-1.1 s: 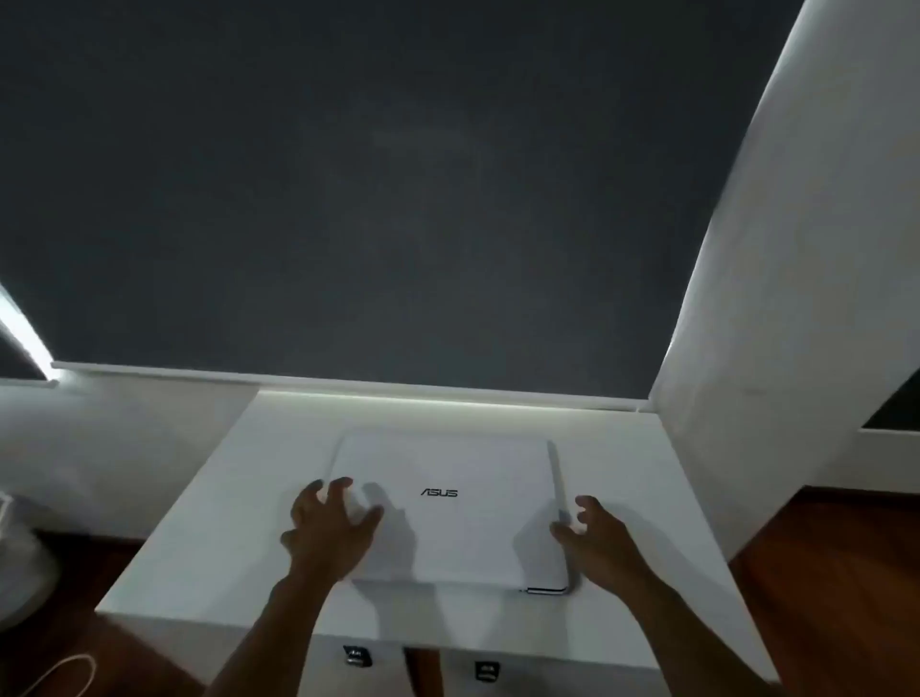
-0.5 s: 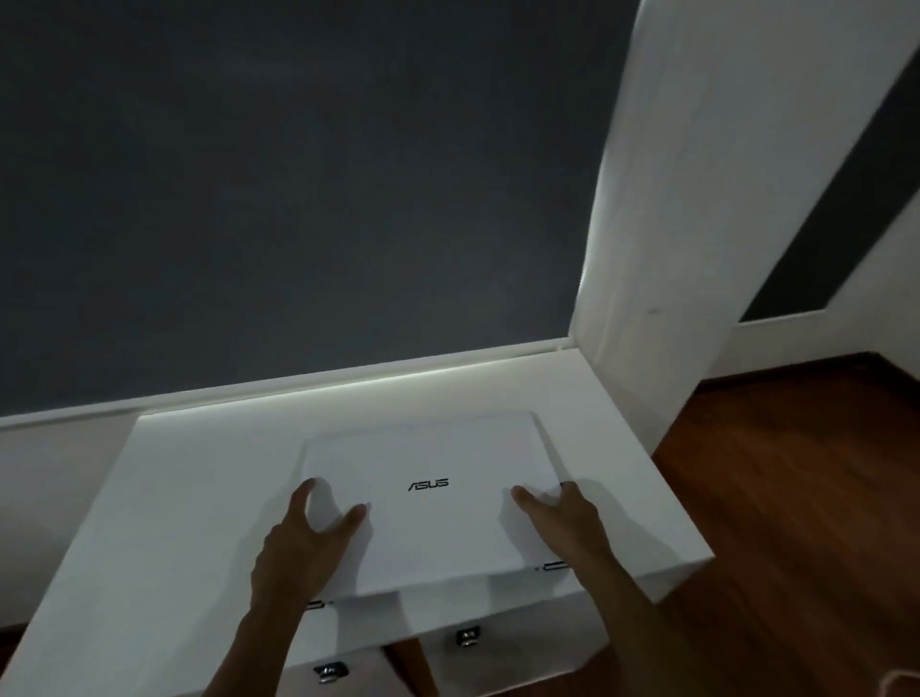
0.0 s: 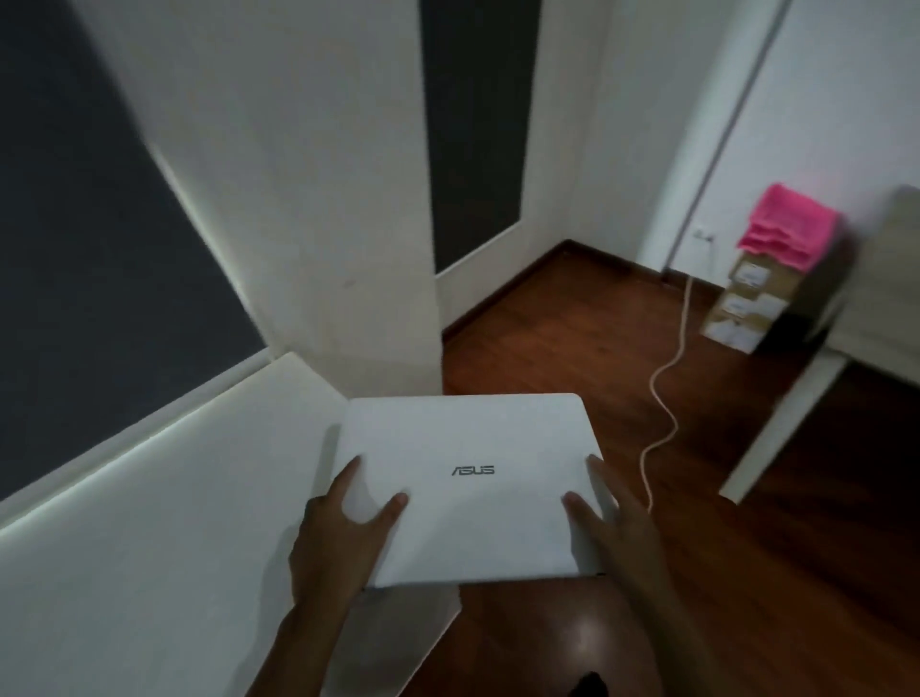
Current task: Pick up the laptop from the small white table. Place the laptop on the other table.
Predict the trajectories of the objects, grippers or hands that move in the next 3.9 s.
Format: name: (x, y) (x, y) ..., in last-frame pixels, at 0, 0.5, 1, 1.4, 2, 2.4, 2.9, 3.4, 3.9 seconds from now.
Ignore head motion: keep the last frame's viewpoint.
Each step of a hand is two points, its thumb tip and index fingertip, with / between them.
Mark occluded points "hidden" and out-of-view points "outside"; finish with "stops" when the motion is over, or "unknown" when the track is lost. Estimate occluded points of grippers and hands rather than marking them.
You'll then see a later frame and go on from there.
white ASUS laptop: (471, 486) (840, 435) outside outside outside outside outside outside outside
left hand: (406, 488)/(356, 456) (772, 415)/(718, 378) outside/(881, 338) outside outside outside outside/(880, 307) (912, 321)/(869, 307) (911, 318)/(867, 306)
right hand: (564, 494)/(590, 456) outside outside outside outside outside outside outside outside

